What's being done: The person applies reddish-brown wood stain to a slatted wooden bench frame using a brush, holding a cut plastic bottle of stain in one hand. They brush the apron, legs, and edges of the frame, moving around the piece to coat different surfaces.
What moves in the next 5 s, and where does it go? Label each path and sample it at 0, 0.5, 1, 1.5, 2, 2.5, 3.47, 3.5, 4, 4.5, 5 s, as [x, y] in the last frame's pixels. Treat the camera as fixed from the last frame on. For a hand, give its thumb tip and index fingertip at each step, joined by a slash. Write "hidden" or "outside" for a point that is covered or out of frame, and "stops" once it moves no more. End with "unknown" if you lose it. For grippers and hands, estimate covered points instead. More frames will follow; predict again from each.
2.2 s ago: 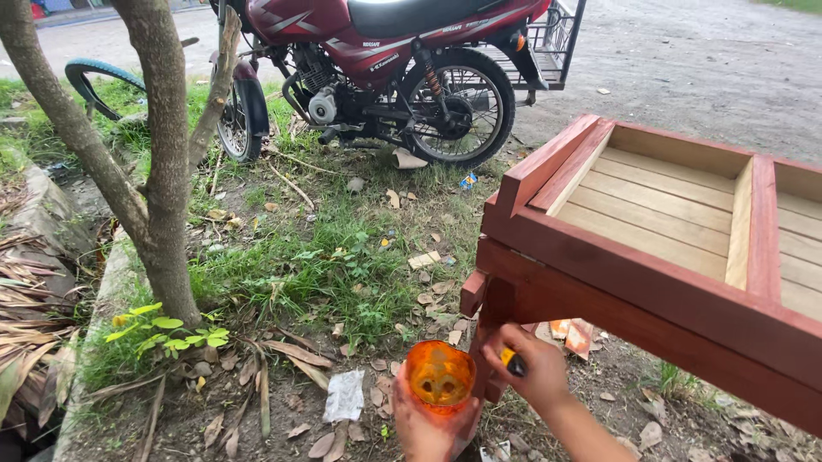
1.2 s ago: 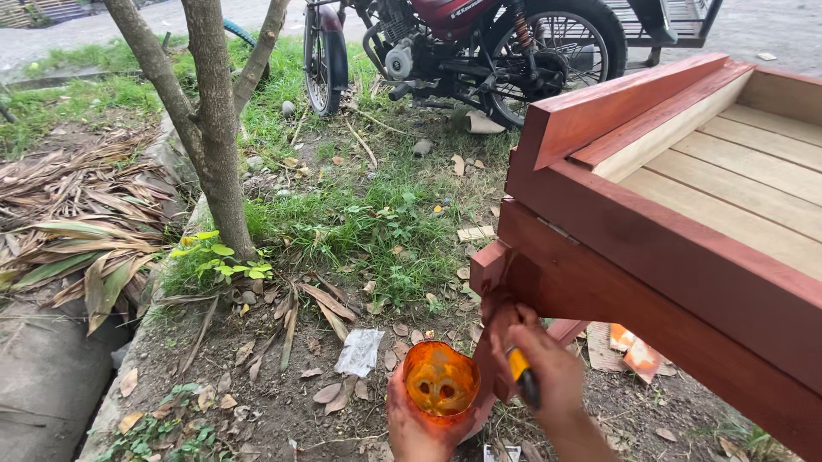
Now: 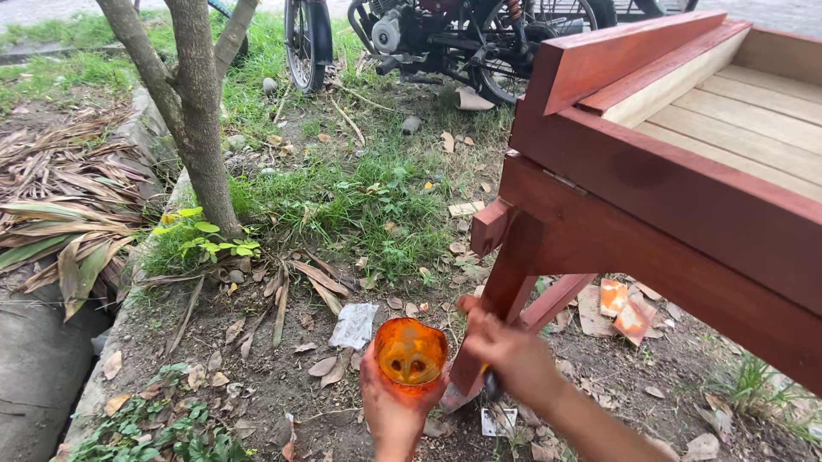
orange-stained cut plastic bottle: [410, 355] [406, 342] [421, 330] [398, 341] [405, 350] [406, 349] [421, 361] [419, 360] [418, 358] [404, 353] [426, 352]
paintbrush with yellow and black handle: [485, 353] [494, 327] [517, 331] [461, 409] [449, 408] [457, 429] [503, 416] [503, 418] [491, 413] [474, 439] [494, 422]
left hand: [448, 379]/[382, 338] [449, 361]/[377, 331] [456, 353]/[396, 309] [430, 369]/[380, 323] [440, 376]/[389, 332] [438, 375]/[390, 334] [452, 391]/[403, 341] [451, 390]/[403, 341] [450, 386]/[401, 339] [440, 377]/[394, 339] [459, 381]/[409, 332]
right hand: [489, 351]/[482, 342] [488, 342]/[485, 326] [516, 338]/[515, 332] [461, 414]/[452, 401] [452, 412]/[438, 386] [456, 421]/[442, 404] [496, 417]/[485, 397] [496, 416]/[485, 399] [485, 415]/[478, 393] [471, 450]/[466, 415] [488, 418]/[482, 394]

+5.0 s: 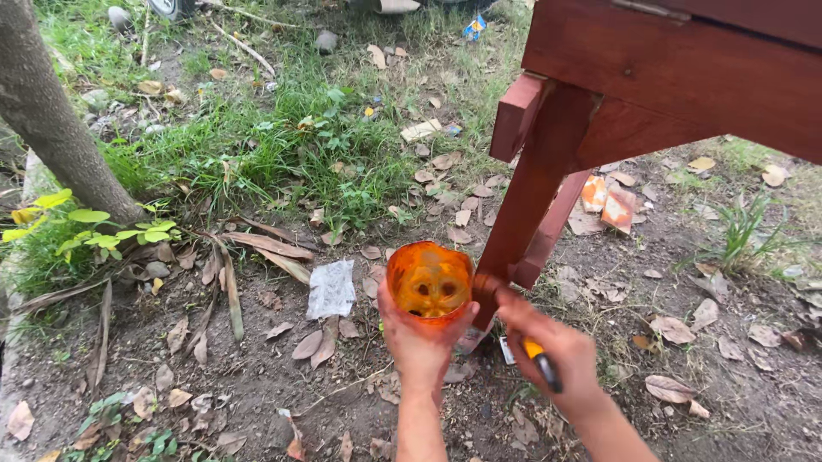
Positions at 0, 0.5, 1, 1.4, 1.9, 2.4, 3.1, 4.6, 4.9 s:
orange-stained cut plastic bottle: [429, 282] [425, 280] [420, 272] [409, 256] [424, 258] [457, 250] [455, 200] [460, 217] [445, 228]
paintbrush with yellow and black handle: [521, 334] [515, 336] [489, 357] [546, 226] [473, 353] [597, 191] [526, 207] [544, 193] [565, 188]
left hand: [475, 303]/[403, 265] [474, 301]/[400, 267] [465, 291]/[390, 261] [460, 270]/[373, 248] [466, 282]/[382, 243] [496, 281]/[412, 218] [473, 210]/[436, 162] [496, 244]/[423, 196] [490, 257]/[413, 209]
right hand: [511, 332]/[504, 309] [506, 335]/[504, 310] [483, 360]/[476, 332] [544, 253]/[524, 202] [469, 353]/[450, 331] [566, 216]/[568, 174] [502, 220]/[488, 170] [521, 188]/[536, 164] [540, 184]/[550, 162]

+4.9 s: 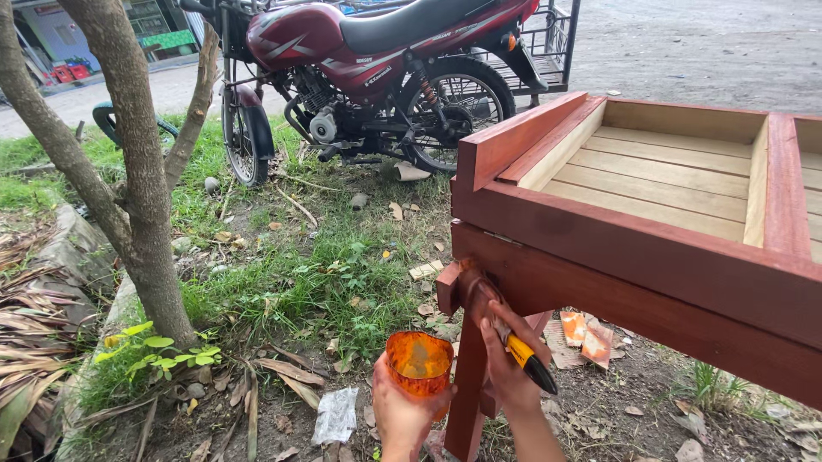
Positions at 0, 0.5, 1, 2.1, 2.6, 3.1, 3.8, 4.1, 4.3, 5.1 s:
orange-stained cut plastic bottle: [419, 363] [437, 365] [427, 363] [402, 351] [406, 328] [416, 325] [383, 330] [383, 328] [377, 331] [388, 331]
paintbrush with yellow and black handle: [505, 334] [500, 334] [480, 341] [532, 347] [486, 244] [494, 226] [465, 336] [457, 340] [460, 317] [456, 335]
left hand: [454, 389]/[395, 347] [466, 394]/[412, 347] [457, 391]/[401, 342] [435, 374]/[376, 335] [437, 356]/[375, 307] [447, 357]/[385, 307] [414, 356]/[352, 319] [417, 355]/[352, 317] [411, 354]/[350, 318] [420, 358]/[356, 315]
right hand: [485, 330]/[492, 313] [483, 331]/[492, 310] [468, 333]/[472, 312] [499, 334]/[507, 308] [471, 264]/[454, 244] [473, 252]/[461, 234] [467, 346]/[441, 328] [464, 351]/[431, 329] [459, 336]/[430, 318] [459, 329]/[428, 317]

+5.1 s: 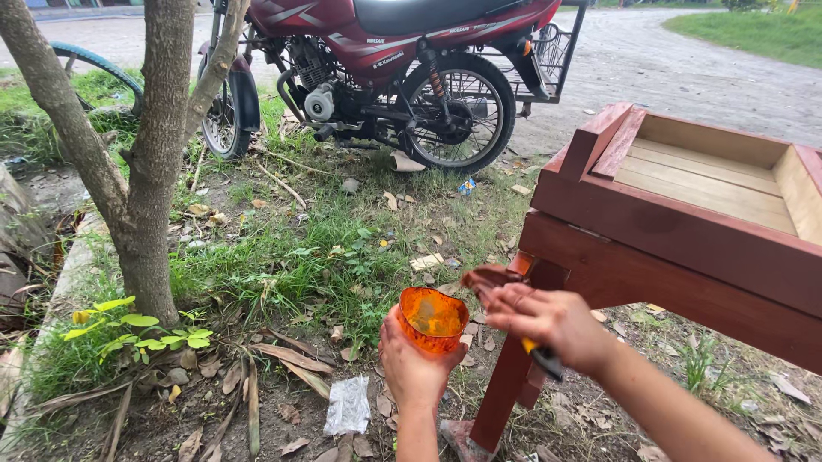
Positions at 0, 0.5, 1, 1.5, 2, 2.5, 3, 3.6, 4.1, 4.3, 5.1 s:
orange-stained cut plastic bottle: [432, 321] [432, 322] [427, 319] [438, 322] [443, 325] [453, 335] [472, 372] [462, 402] [467, 410] [462, 405] [470, 418]
paintbrush with yellow and black handle: [516, 327] [521, 335] [517, 346] [582, 319] [511, 422] [507, 438] outside outside outside outside outside
left hand: [464, 349]/[397, 303] [463, 349]/[401, 305] [460, 343]/[397, 303] [473, 348]/[410, 310] [476, 354]/[413, 311] [485, 365]/[428, 319] [510, 411]/[463, 353] [495, 438]/[451, 385] [498, 446]/[457, 394] [497, 440]/[452, 392] [504, 452]/[455, 398]
right hand: [518, 321]/[489, 308] [522, 345]/[499, 329] [522, 358]/[496, 338] [563, 326]/[563, 305] [514, 432]/[494, 402] [511, 439]/[489, 420] outside/[516, 447] [539, 439]/[545, 437] [545, 439]/[543, 435] [531, 461]/[537, 461] [532, 456]/[544, 454]

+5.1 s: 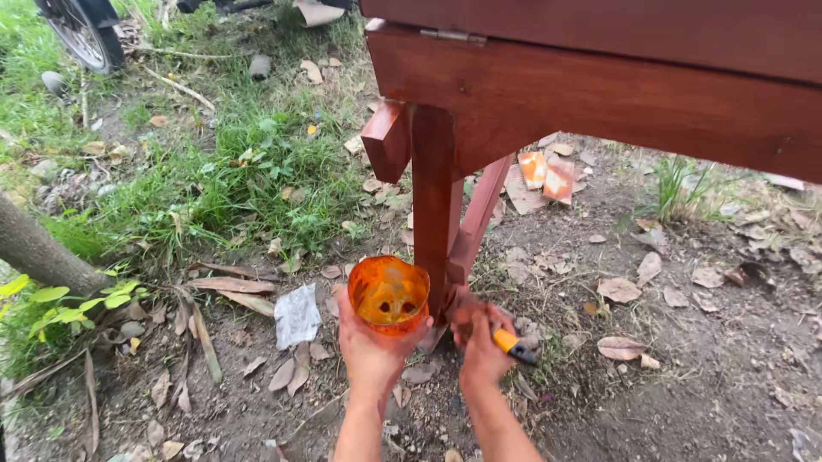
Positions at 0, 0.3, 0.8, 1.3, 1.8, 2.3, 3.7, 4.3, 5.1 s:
orange-stained cut plastic bottle: [389, 295] [399, 292] [399, 290] [380, 294] [368, 284] [399, 278] [421, 271] [415, 291] [400, 286]
paintbrush with yellow and black handle: [493, 331] [503, 299] [478, 352] [501, 335] [505, 322] [520, 242] [458, 284] [531, 213] [512, 249]
left hand: [430, 319]/[370, 279] [440, 317]/[380, 276] [441, 316]/[379, 275] [425, 319]/[364, 280] [415, 306]/[352, 273] [429, 304]/[360, 254] [433, 294]/[384, 246] [446, 319]/[374, 271] [433, 307]/[364, 266]
right hand: [482, 306]/[495, 300] [484, 289]/[496, 283] [472, 324]/[481, 319] [486, 313]/[493, 302] [495, 306]/[490, 301] [490, 249]/[495, 222] [438, 300]/[428, 270] [525, 199]/[537, 201] [504, 220]/[520, 222]

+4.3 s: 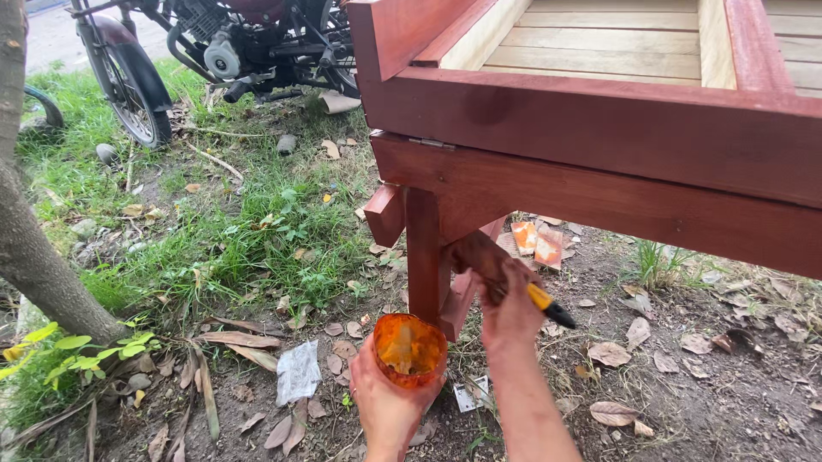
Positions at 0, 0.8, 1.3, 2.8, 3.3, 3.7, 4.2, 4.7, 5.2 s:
orange-stained cut plastic bottle: [410, 350] [396, 345] [396, 338] [389, 326] [391, 334] [397, 343] [396, 345] [390, 346] [390, 351]
paintbrush with yellow and black handle: [516, 280] [500, 313] [501, 326] [488, 340] [514, 285] [518, 377] [510, 382] [517, 368] [515, 364]
left hand: [438, 379]/[373, 330] [427, 367]/[364, 326] [431, 364]/[369, 326] [427, 347]/[357, 315] [430, 357]/[361, 323] [436, 365]/[373, 334] [438, 367]/[379, 340] [433, 363]/[370, 339] [436, 367]/[369, 342]
right hand: [510, 268]/[521, 269] [491, 286]/[506, 288] [490, 293]/[503, 297] [476, 331]/[486, 325] [496, 277]/[505, 277] [509, 348]/[519, 352] [498, 351]/[510, 354] [511, 334]/[517, 339] [515, 331]/[524, 341]

